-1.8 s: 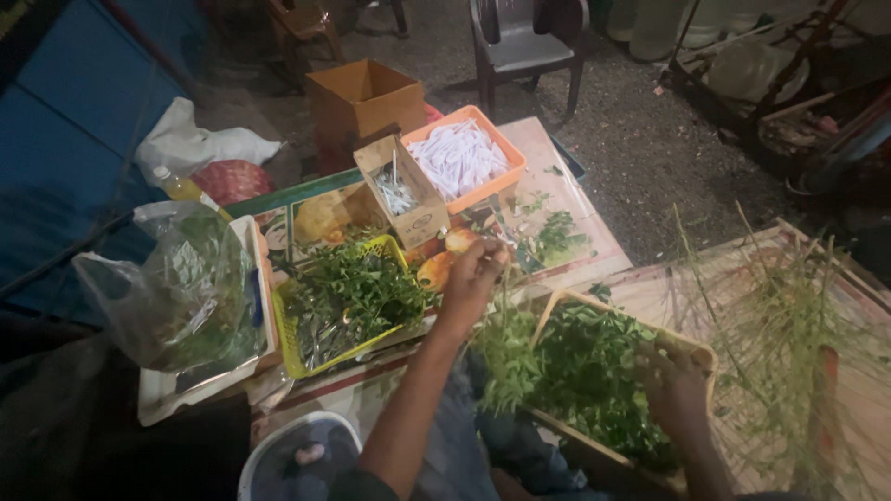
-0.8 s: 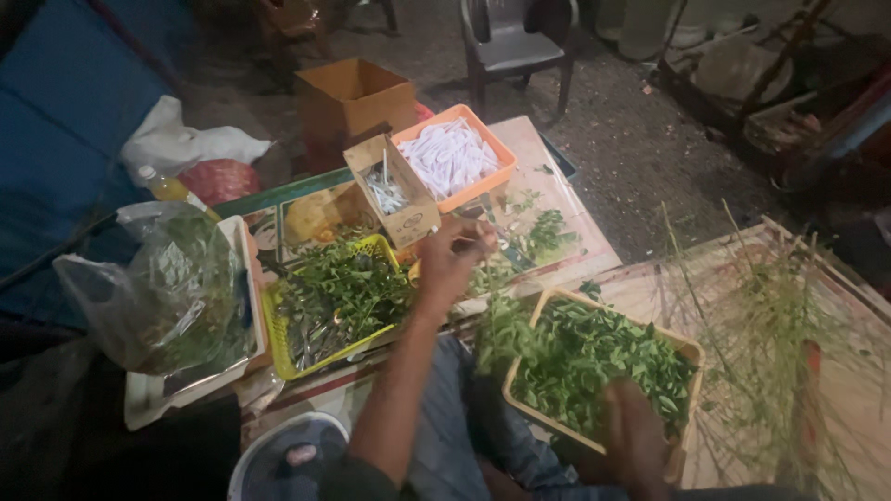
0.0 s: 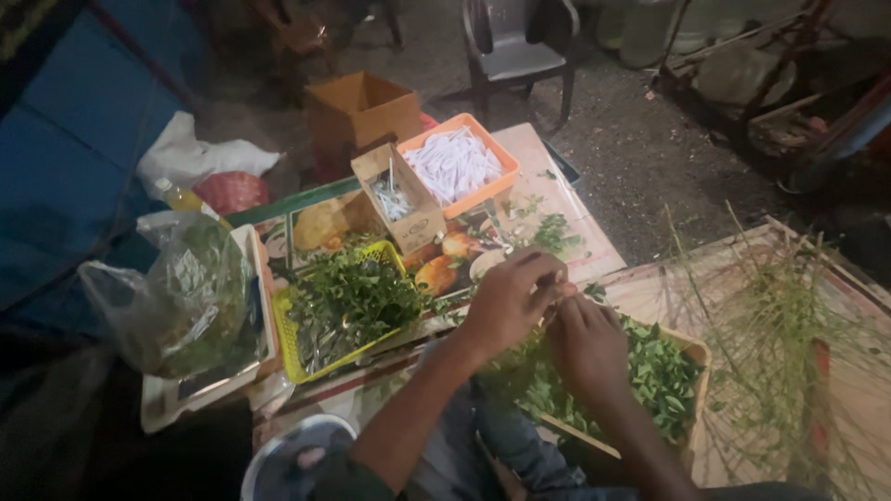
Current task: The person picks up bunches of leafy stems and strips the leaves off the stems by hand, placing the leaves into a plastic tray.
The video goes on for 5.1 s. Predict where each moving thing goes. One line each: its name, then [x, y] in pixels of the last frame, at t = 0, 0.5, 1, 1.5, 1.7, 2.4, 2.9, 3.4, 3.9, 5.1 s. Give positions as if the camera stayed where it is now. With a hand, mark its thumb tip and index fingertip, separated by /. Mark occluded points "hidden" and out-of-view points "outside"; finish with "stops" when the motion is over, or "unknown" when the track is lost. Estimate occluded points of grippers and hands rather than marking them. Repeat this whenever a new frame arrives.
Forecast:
long branching leafy stem: [526, 359] [511, 339] [531, 339] [506, 310] [525, 323] [495, 312] [531, 332] [498, 316] [524, 362] [541, 355]
left hand: [568, 284]/[555, 276] [535, 249]/[530, 242] [547, 286]/[547, 273] [498, 244]/[507, 233] [528, 274]/[530, 254] [487, 234]/[487, 221] [537, 260]/[535, 251] [476, 218]/[483, 212] [523, 247]/[538, 240] [544, 267]/[551, 269]
right hand: [553, 324]/[559, 309] [588, 357]/[594, 330] [562, 327]/[563, 319] [603, 353]/[611, 332] [552, 315]/[557, 283] [609, 367]/[612, 365] [543, 315]/[544, 307] [623, 367]/[625, 366] [538, 317]/[539, 314] [549, 315]/[557, 315]

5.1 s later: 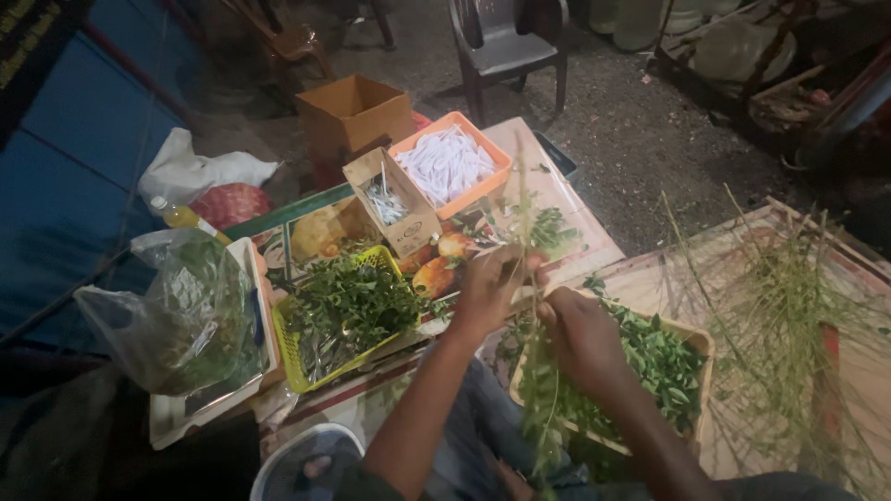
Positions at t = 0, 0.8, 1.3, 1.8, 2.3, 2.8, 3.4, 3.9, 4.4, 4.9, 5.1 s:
long branching leafy stem: [537, 348] [529, 346] [529, 363] [492, 351] [502, 356] [504, 342] [524, 326] [481, 328] [546, 332] [482, 305] [512, 313]
left hand: [536, 260]/[544, 262] [492, 241]/[509, 245] [515, 263]/[532, 271] [475, 227]/[493, 231] [465, 225]/[475, 233] [514, 234]/[522, 236] [536, 260]/[541, 257] [471, 239]/[476, 232] [562, 280]/[550, 269] [484, 233]/[469, 242] [514, 255]/[503, 253]
right hand: [543, 308]/[552, 307] [601, 326]/[600, 310] [541, 327]/[540, 335] [617, 354]/[621, 338] [551, 384]/[549, 371] [583, 339]/[584, 324] [535, 318]/[535, 311] [614, 382]/[616, 381] [565, 311]/[566, 299] [621, 384]/[623, 379] [605, 352]/[608, 332]

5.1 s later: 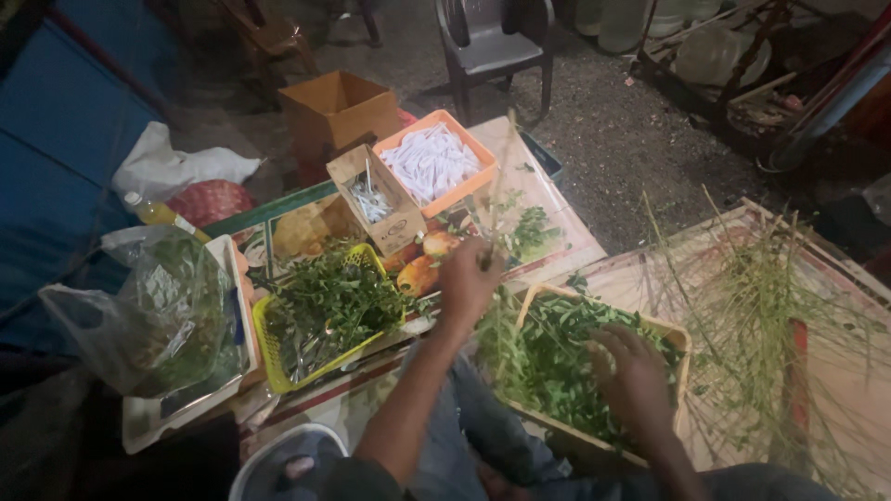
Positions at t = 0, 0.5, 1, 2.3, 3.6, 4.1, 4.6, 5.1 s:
long branching leafy stem: [498, 313] [530, 325] [492, 337] [484, 324] [542, 334] [534, 344] [515, 331] [520, 317]
left hand: [500, 255]/[489, 253] [549, 281]/[545, 274] [487, 252]/[493, 250] [516, 278]/[510, 285] [543, 287]/[567, 311] [527, 277]/[543, 299] [490, 248]/[507, 261] [487, 245]/[503, 251]
right hand: [590, 350]/[592, 330] [544, 327]/[547, 318] [608, 382]/[609, 385] [613, 346]/[614, 341] [545, 362]/[559, 350] [555, 363]/[564, 360] [621, 362]/[625, 348] [569, 391]/[571, 395]

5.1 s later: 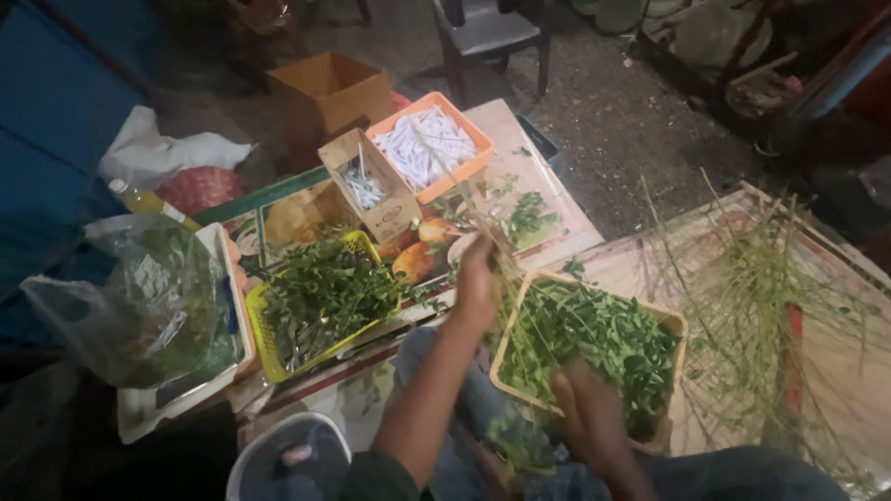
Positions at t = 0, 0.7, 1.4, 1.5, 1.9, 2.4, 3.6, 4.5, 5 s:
long branching leafy stem: [515, 306] [521, 312] [518, 301] [510, 301] [504, 304] [541, 319] hidden hidden hidden
left hand: [482, 233]/[498, 240] [510, 251]/[523, 273] [487, 232]/[500, 252] [478, 233]/[490, 251] [453, 229]/[467, 235] [503, 253]/[517, 275] [552, 262]/[568, 270] [350, 332]/[341, 328] [342, 308]/[333, 312]
right hand: [563, 379]/[565, 383] [542, 328]/[531, 337] [536, 347]/[537, 338] [531, 351]/[535, 352] [613, 361]/[613, 350] [558, 347]/[539, 353] [620, 353]/[625, 324] [555, 370]/[555, 367] [563, 338]/[562, 331]

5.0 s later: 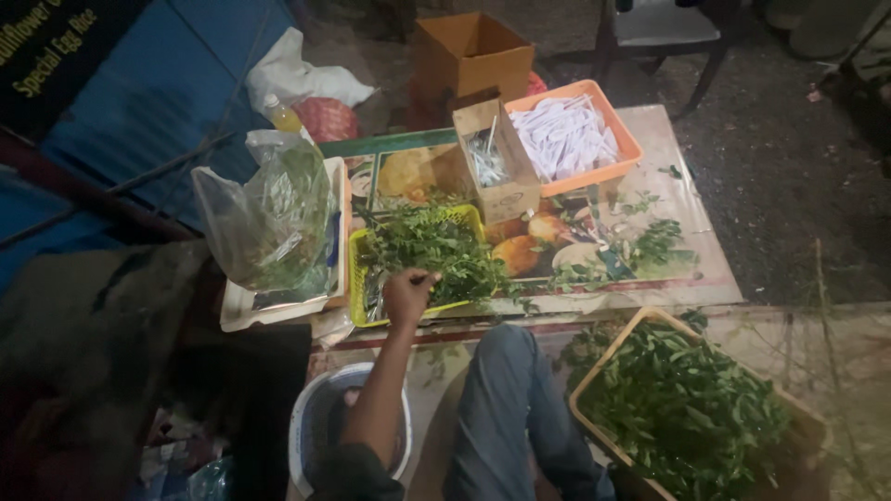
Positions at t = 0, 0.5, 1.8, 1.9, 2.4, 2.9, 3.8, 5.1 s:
small leafy sprig: [440, 264] [454, 242] [604, 397] [598, 396] [563, 316] [629, 365] [630, 401] [680, 400]
left hand: [438, 276]/[428, 277] [448, 233]/[443, 226] [620, 342]/[619, 341] [618, 335]/[617, 337] [560, 262]/[557, 271] [621, 312]/[608, 316] [628, 333]/[627, 332] [679, 356]/[662, 357]
right hand: [672, 390]/[670, 381] [743, 444]/[737, 430] [629, 376]/[610, 362] [632, 389]/[623, 371] [633, 471]/[622, 459] [748, 413]/[758, 404] [634, 448]/[616, 456] [793, 454]/[783, 447]

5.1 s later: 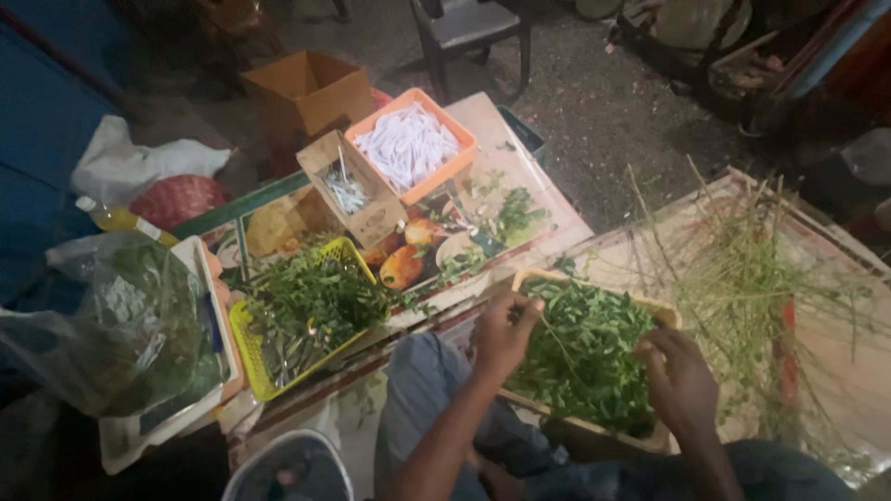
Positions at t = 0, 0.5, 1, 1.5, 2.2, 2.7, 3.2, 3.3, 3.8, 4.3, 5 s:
bushy leafy sprig: hidden hidden hidden [313, 286] [337, 288] [522, 365] [525, 359] [532, 359] [496, 310] [556, 365] [510, 321]
left hand: [540, 305]/[531, 311] [561, 334]/[558, 310] [288, 303]/[285, 304] [267, 283]/[262, 292] [355, 264]/[342, 257] [550, 324]/[547, 318] [536, 276]/[530, 276] [552, 291]/[541, 288] [476, 231]/[471, 241] [558, 289]/[550, 296] [476, 228]/[470, 238]
right hand: [649, 348]/[642, 345] [629, 370]/[624, 362] [550, 342]/[551, 338] [532, 334]/[537, 334] [502, 336]/[497, 330] [554, 335]/[558, 314] [588, 347]/[595, 321] [560, 343]/[561, 321] [589, 371]/[590, 364] [567, 371]/[564, 356] [624, 369]/[619, 382]

